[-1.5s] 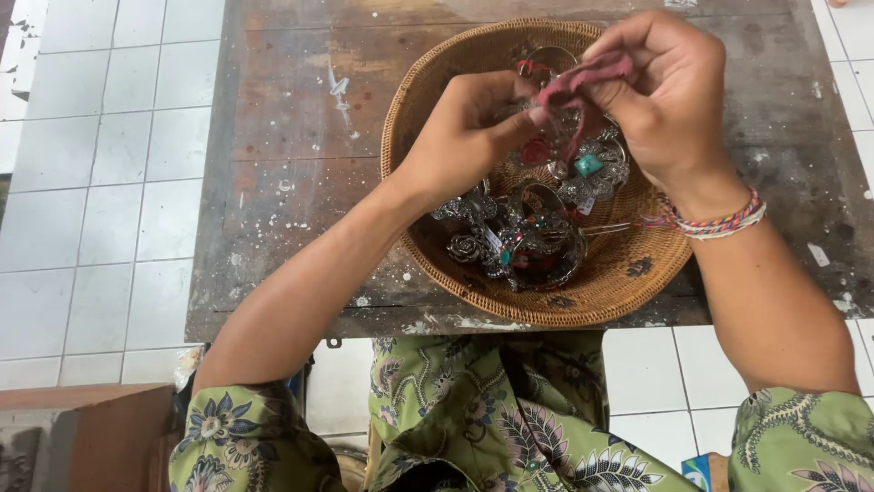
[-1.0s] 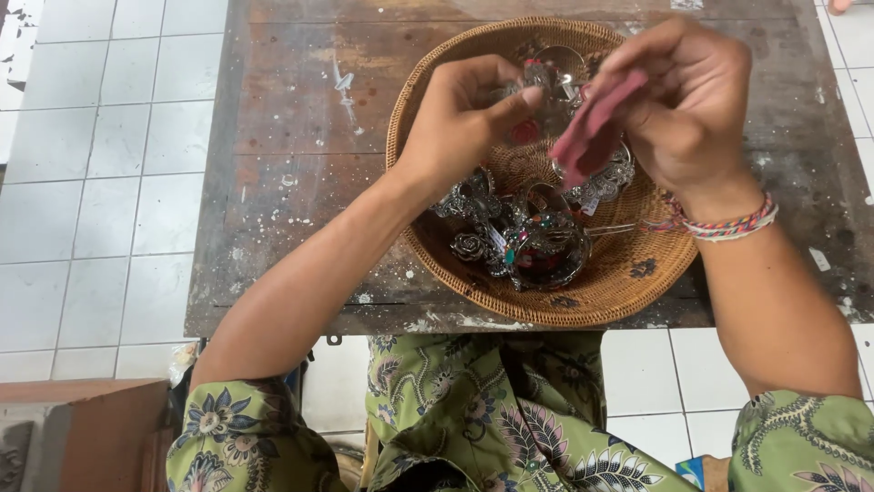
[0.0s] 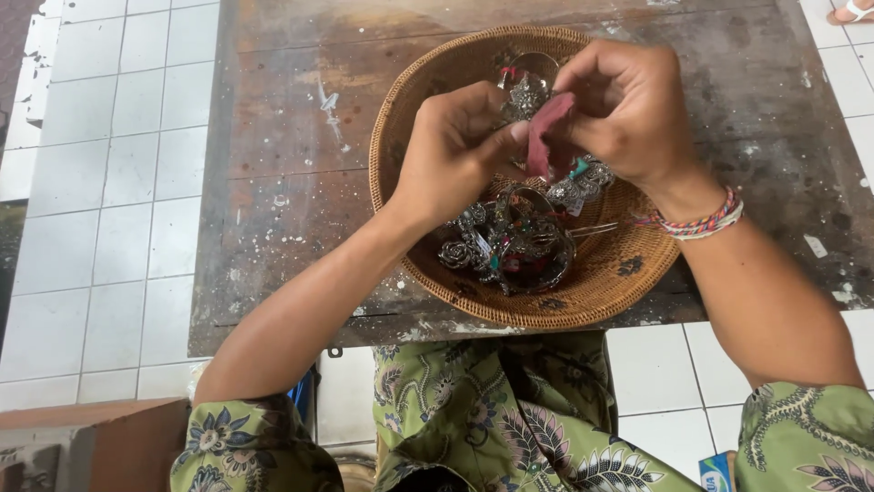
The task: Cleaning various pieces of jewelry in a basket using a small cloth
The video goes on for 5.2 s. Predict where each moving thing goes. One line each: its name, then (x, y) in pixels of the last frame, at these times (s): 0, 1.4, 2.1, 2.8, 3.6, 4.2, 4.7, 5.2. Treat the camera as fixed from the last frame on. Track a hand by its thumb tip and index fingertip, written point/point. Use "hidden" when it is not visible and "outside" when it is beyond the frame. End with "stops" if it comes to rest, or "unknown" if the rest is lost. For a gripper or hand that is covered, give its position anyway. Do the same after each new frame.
ornate silver cuff with red rose: (526, 107) (533, 112) (530, 127) (508, 128) (514, 104) (519, 85) (508, 81) (513, 92)
small maroon cloth: (549, 131) (560, 116) (563, 121) (509, 85) (544, 112) (616, 29) (546, 99) (545, 119)
left hand: (532, 131)/(512, 139) (537, 145)/(533, 151) (542, 149)/(545, 144) (507, 110)/(508, 108) (530, 128)/(527, 128) (511, 95)/(502, 108) (511, 108)/(504, 112) (520, 119)/(506, 130)
right hand: (529, 113)/(556, 100) (550, 104)/(558, 86) (557, 91)/(569, 82) (544, 128)/(533, 110) (528, 114)/(542, 116) (620, 52)/(609, 17) (544, 99)/(554, 49) (547, 88)/(561, 113)

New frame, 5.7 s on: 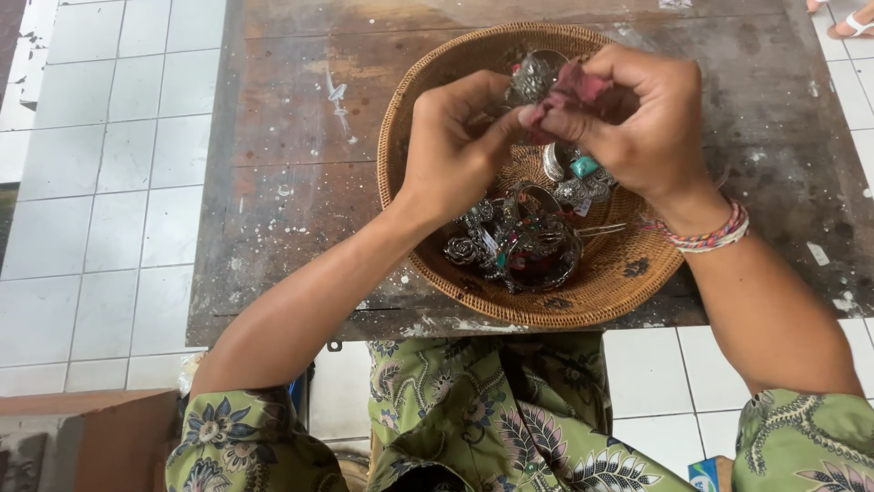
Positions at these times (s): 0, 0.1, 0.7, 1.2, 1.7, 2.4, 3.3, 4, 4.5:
ornate silver cuff with red rose: (530, 87) (534, 89) (530, 87) (529, 91) (533, 91) (539, 95) (537, 98) (530, 140) (557, 124)
small maroon cloth: (574, 93) (577, 100) (612, 57) (575, 91) (564, 109) (604, 56) (564, 124) (558, 113) (613, 51)
left hand: (540, 116)/(529, 119) (545, 114)/(525, 127) (529, 97)/(514, 115) (532, 109)/(513, 124) (537, 113)/(519, 121) (537, 112)/(516, 130) (539, 125)/(519, 136) (563, 147)/(548, 169) (551, 141)/(549, 148)
right hand: (532, 113)/(560, 102) (544, 103)/(565, 118) (600, 54)/(619, 43) (578, 92)/(572, 93) (553, 118)/(570, 89) (613, 33)/(615, 50) (545, 106)/(565, 117) (545, 101)/(555, 106) (634, 7)/(631, 44)

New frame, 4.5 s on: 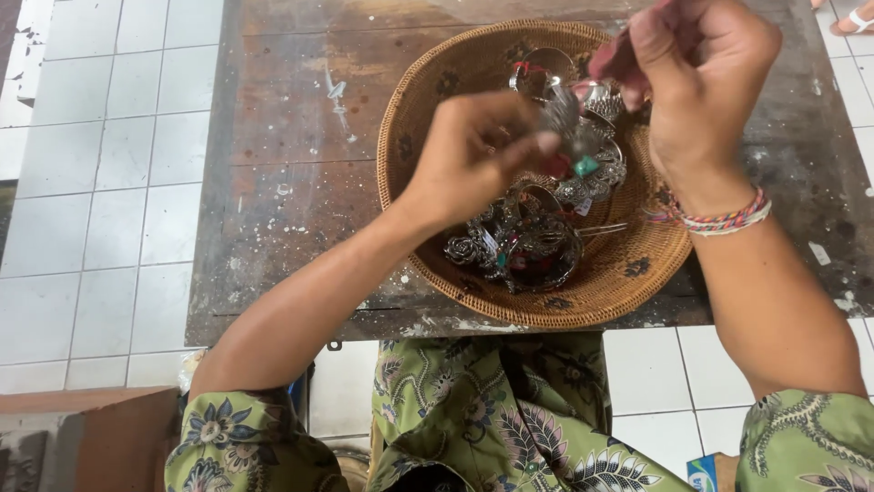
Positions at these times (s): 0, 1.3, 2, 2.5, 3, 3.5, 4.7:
ornate silver cuff with red rose: (560, 126) (534, 94) (530, 114) (526, 89) (550, 93) (547, 111) (539, 100)
small maroon cloth: (617, 52) (580, 117) (581, 130) (600, 106) (566, 146) (567, 156) (595, 109)
left hand: (554, 142)/(552, 150) (538, 118)/(516, 124) (558, 135)/(544, 98) (517, 92)/(506, 90) (539, 119)/(523, 108) (540, 110)/(529, 126) (524, 91)/(518, 105)
right hand: (639, 9)/(636, 45) (552, 127)/(562, 122) (601, 101)/(578, 118) (589, 96)/(600, 95) (544, 129)/(585, 131) (541, 137)/(584, 137) (571, 94)/(587, 82)

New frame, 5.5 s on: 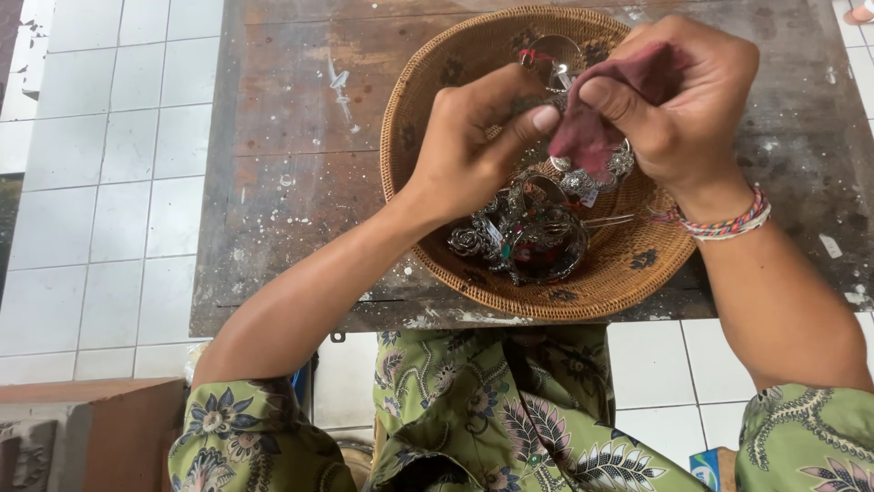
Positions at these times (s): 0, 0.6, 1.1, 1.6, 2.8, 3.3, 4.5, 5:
small maroon cloth: (601, 109) (636, 64) (617, 60) (573, 81) (579, 108) (573, 105) (580, 100) (596, 91)
left hand: (556, 112)/(537, 129) (543, 99)/(543, 94) (547, 94)/(534, 105) (567, 128)/(544, 114) (555, 127)/(557, 116) (550, 122)/(551, 117) (553, 123)/(552, 119) (547, 104)/(535, 110)
right hand: (586, 83)/(616, 76) (620, 36)/(634, 45) (672, 73)/(628, 36) (579, 83)/(573, 60) (578, 87)/(583, 89) (572, 93)/(578, 89) (579, 100)/(597, 90) (591, 71)/(608, 71)

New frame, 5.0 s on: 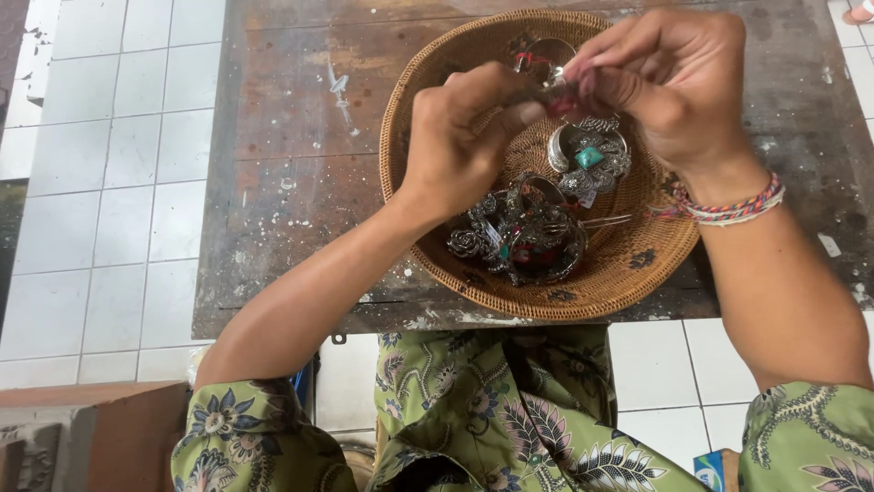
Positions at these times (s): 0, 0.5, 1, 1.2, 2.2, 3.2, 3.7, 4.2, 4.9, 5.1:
ornate silver cuff with red rose: (554, 98) (551, 86) (550, 88) (552, 97) (522, 62) (550, 82) (530, 75) (547, 79) (553, 79) (554, 82)
small maroon cloth: (590, 93) (589, 91) (594, 85) (584, 80) (582, 84) (599, 117) (626, 50) (580, 117) (606, 108) (606, 108)
left hand: (541, 106)/(530, 112) (537, 101)/(517, 101) (537, 103)/(518, 105) (542, 105)/(519, 110) (496, 63)/(486, 71) (528, 92)/(513, 98) (511, 75)/(490, 94) (531, 92)/(496, 107) (508, 72)/(495, 109) (511, 74)/(509, 101)
right hand: (585, 73)/(602, 72) (585, 82)/(597, 66) (585, 65)/(599, 53) (581, 70)/(596, 62) (572, 67)/(591, 60) (582, 68)/(584, 101) (633, 18)/(620, 19) (568, 84)/(582, 76) (596, 78)/(621, 67) (604, 83)/(624, 69)

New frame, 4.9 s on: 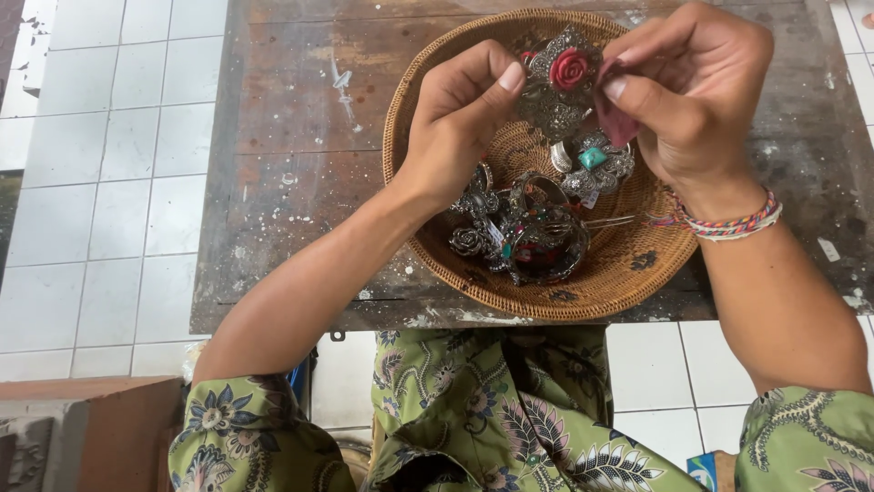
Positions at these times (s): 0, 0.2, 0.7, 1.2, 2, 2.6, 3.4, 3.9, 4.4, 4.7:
ornate silver cuff with red rose: (563, 79) (563, 82) (562, 82) (563, 83) (548, 91) (540, 82) (536, 74) (543, 80) (549, 81) (547, 95)
small maroon cloth: (615, 109) (615, 110) (615, 115) (616, 116) (614, 86) (569, 118) (551, 133) (563, 122) (570, 112) (573, 109)
left hand: (518, 71)/(504, 108) (521, 73)/(518, 100) (521, 71)/(520, 104) (525, 75)/(524, 101) (533, 82)/(537, 86) (527, 77)/(518, 85) (519, 69)/(513, 75) (526, 74)/(523, 80) (536, 81)/(526, 87) (543, 93)/(532, 95)
right hand: (605, 79)/(631, 68) (613, 84)/(634, 70) (618, 90)/(639, 69) (618, 91)/(636, 70) (598, 43)/(618, 52) (555, 86)/(581, 82) (539, 119)/(563, 108) (554, 99)/(576, 96) (570, 90)/(591, 86) (578, 85)/(595, 89)

